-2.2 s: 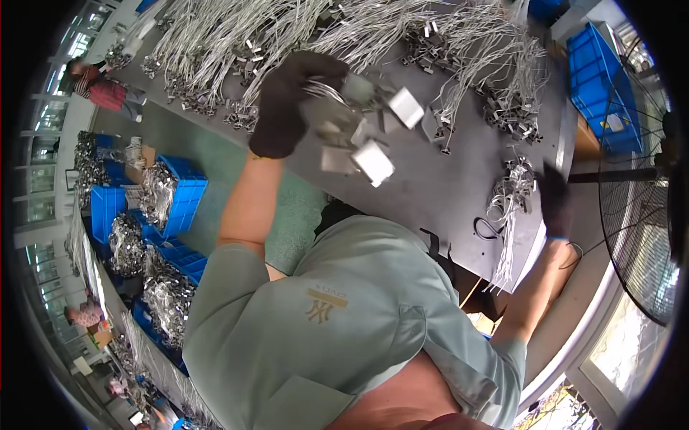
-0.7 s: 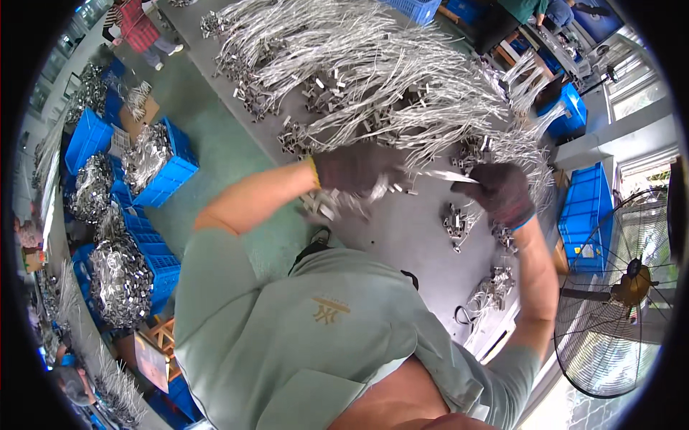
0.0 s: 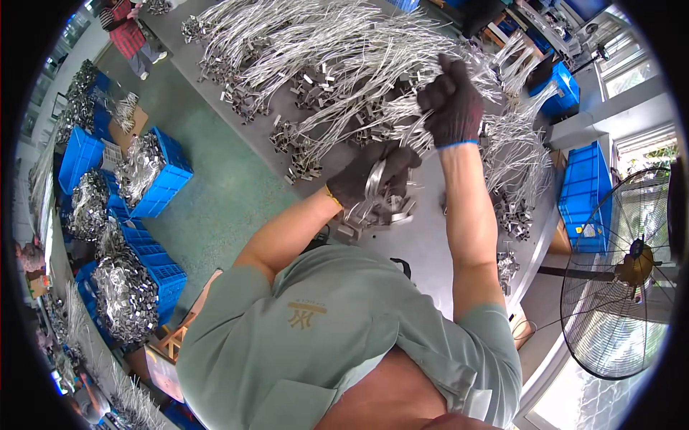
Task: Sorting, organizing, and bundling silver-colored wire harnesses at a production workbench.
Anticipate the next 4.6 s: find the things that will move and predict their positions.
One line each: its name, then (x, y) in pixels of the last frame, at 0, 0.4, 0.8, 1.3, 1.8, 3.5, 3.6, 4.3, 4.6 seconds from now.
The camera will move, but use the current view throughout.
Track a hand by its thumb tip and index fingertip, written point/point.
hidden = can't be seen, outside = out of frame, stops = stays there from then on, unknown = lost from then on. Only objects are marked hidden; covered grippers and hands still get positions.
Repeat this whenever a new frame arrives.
silver wire harness bunch with metal clips: (375, 193) (344, 206) (249, 179) (236, 178) (328, 136) (304, 91) (315, 82) hidden hidden
left hand: (406, 162)/(414, 169) (370, 180)/(365, 174) (256, 143)/(256, 124) (210, 127)/(225, 116) (330, 92)/(321, 84) (294, 111)/(294, 108) (298, 112)/(305, 99) (456, 242)/(454, 241) (473, 286)/(474, 286)
right hand: (456, 60)/(436, 59) (431, 43)/(427, 27) (395, 57)/(382, 55) (314, 74)/(333, 36) (329, 132)/(331, 126) (540, 173)/(540, 163) (526, 218)/(533, 214) (479, 288)/(502, 286) (474, 290)/(489, 288)

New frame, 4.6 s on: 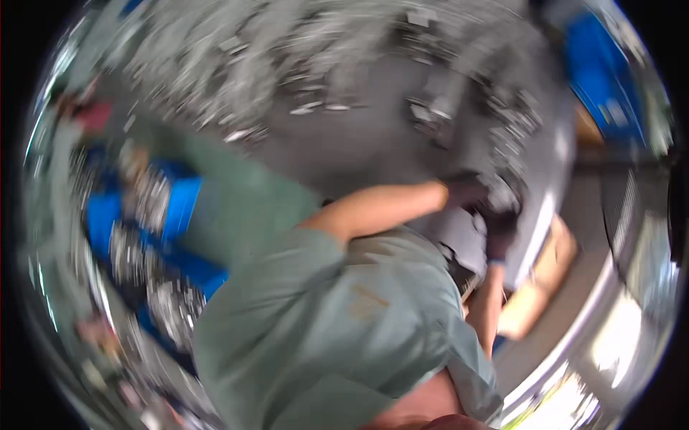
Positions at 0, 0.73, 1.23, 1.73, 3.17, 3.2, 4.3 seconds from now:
silver wire harness bunch with metal clips: (508, 156) (508, 156) (508, 156) (508, 156) (508, 156) (508, 156) (514, 175)
small silver wire harness bunch: (497, 196) (453, 134) (411, 169) (370, 182) (360, 139) (357, 131) (341, 120)
left hand: (483, 206)/(485, 206) (460, 114)/(457, 106) (438, 125)/(431, 119) (374, 135)/(390, 117) (362, 151)/(370, 129) (358, 140)/(362, 122) (440, 182)/(442, 176)
right hand: (487, 210)/(507, 204) (526, 212)/(529, 205) (443, 158)/(441, 118) (408, 129)/(403, 115) (555, 76)/(559, 64) (555, 99)/(563, 86) (512, 195)/(517, 193)

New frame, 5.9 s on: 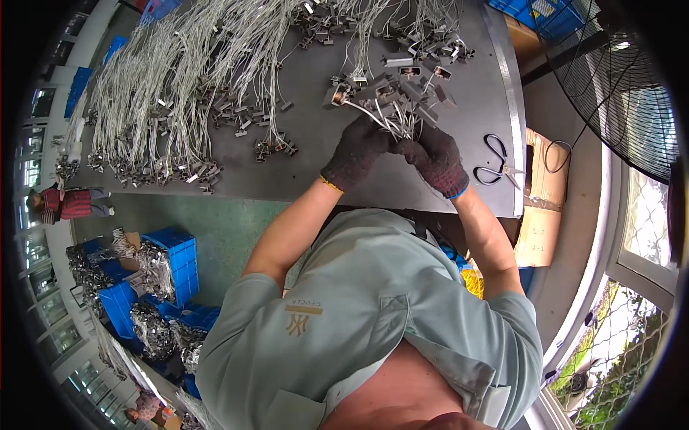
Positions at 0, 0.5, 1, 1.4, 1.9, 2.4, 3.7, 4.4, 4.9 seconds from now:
silver wire harness bunch with metal clips: (396, 110) (380, 113) (319, 126) (277, 133) (289, 188) (212, 200) (303, 170) (232, 184) (333, 77)
left hand: (393, 131)/(399, 109) (321, 86)/(343, 73) (298, 76)/(306, 53) (240, 63)/(257, 46) (286, 150)/(269, 110) (167, 132)/(193, 126) (360, 99)/(362, 107) (179, 142)/(217, 170) (341, 58)/(340, 47)
right hand: (400, 151)/(405, 134) (456, 43)/(424, 24) (379, 158)/(324, 87) (289, 131)/(278, 77) (311, 190)/(309, 163) outside outside outside (369, 8)/outside

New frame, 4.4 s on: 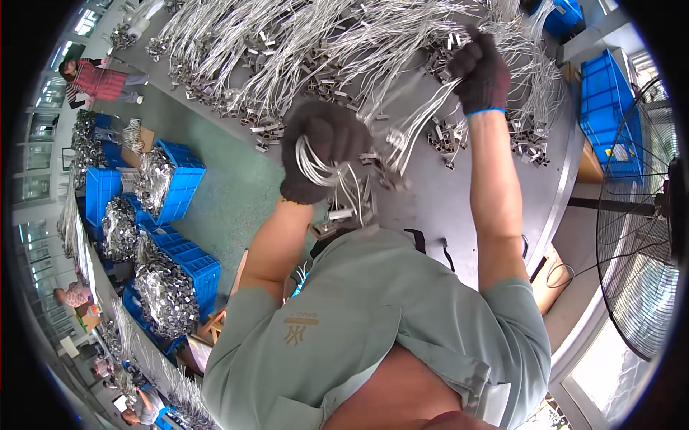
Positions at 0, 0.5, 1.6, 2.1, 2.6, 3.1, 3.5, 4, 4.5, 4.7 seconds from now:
silver wire harness bunch with metal clips: (328, 177) (457, 143) (458, 62) hidden hidden hidden hidden hidden hidden hidden
small silver wire harness bunch: (369, 129) (369, 129) (369, 129) (369, 129) (369, 129) (369, 129) (369, 129) (369, 129) (372, 123) (418, 93)
left hand: (314, 114)/(329, 160) (464, 118)/(470, 109) (448, 12)/(446, 7) (385, 69)/(381, 75) (456, 119)/(445, 118) (435, 72)/(423, 75) (455, 102)/(453, 93) (390, 100)/(382, 101) (376, 106)/(372, 113) (429, 72)/(422, 76)
right hand: (482, 33)/(464, 29) (494, 76)/(512, 77) (447, 16)/(459, 8) (532, 5)/outside (483, 28)/(488, 25) (472, 137)/(475, 130) (520, 70)/(519, 53) (423, 112)/(415, 99) (442, 124)/(434, 113) (441, 123)/(435, 111)

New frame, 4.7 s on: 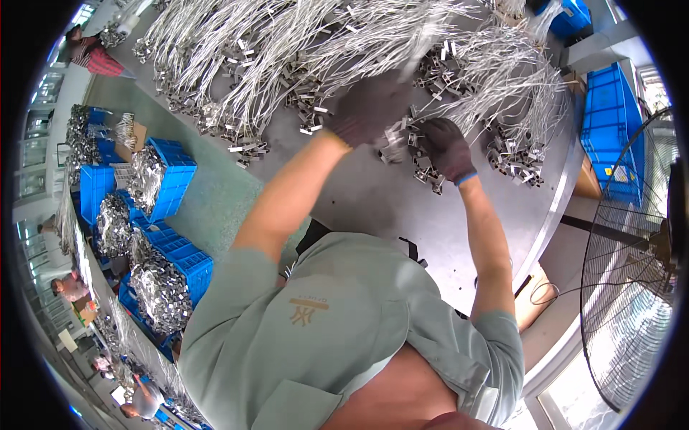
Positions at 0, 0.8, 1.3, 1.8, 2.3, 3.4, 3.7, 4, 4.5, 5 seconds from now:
large silver wire harness bundle: hidden hidden hidden hidden (124, 187) (131, 182) (123, 180) (109, 168) (121, 164) (146, 174)
left hand: (411, 92)/(403, 95) (315, 177)/(316, 168) (252, 271)/(254, 271) (199, 216)/(202, 217) (165, 218)/(165, 218) (142, 180)/(144, 179) (133, 177)/(134, 179) (114, 176)/(113, 176) (122, 173)/(127, 169) (151, 181)/(147, 177)
right hand: (425, 142)/(419, 129) (378, 189)/(372, 183) (237, 194)/(238, 190) (197, 164)/(200, 162) (131, 173)/(136, 173) (148, 179)/(150, 177) (136, 175)/(140, 175) (126, 167)/(130, 166) (129, 166)/(135, 160) (152, 179)/(158, 179)

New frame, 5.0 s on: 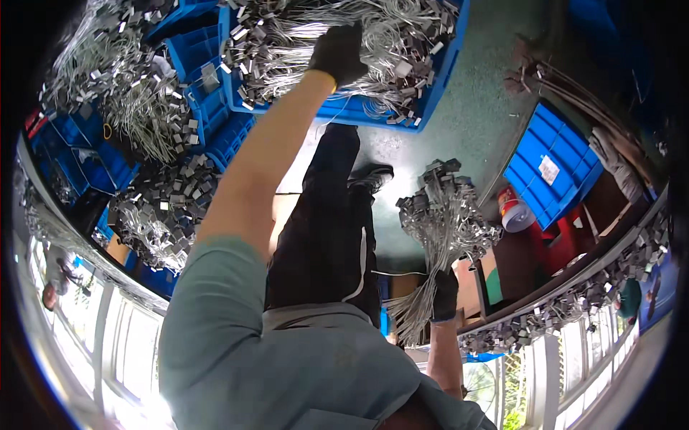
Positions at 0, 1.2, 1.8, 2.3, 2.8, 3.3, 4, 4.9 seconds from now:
large silver wire harness bundle: (444, 231) (416, 248) (412, 245) (414, 239) (420, 273) (413, 339) (426, 373) (440, 371)
large coiled silver wire harness bundle: (371, 45) (387, 52) (490, 146) (385, 133) (405, 252) (444, 349) (466, 364) (476, 375)
left hand: (362, 62)/(360, 29) (372, 29)/(369, 17) (432, 128)/(445, 105) (334, 140)/(340, 131) (351, 263)/(359, 245) (431, 354)/(440, 350) (458, 365)/(460, 364) (461, 374)/(467, 372)
right hand: (441, 272)/(438, 262) (404, 282)/(410, 266) (403, 279)/(406, 264) (408, 276)/(408, 262) (402, 293)/(401, 283) (390, 338)/(389, 329) (414, 373)/(416, 367) (440, 365)/(445, 363)

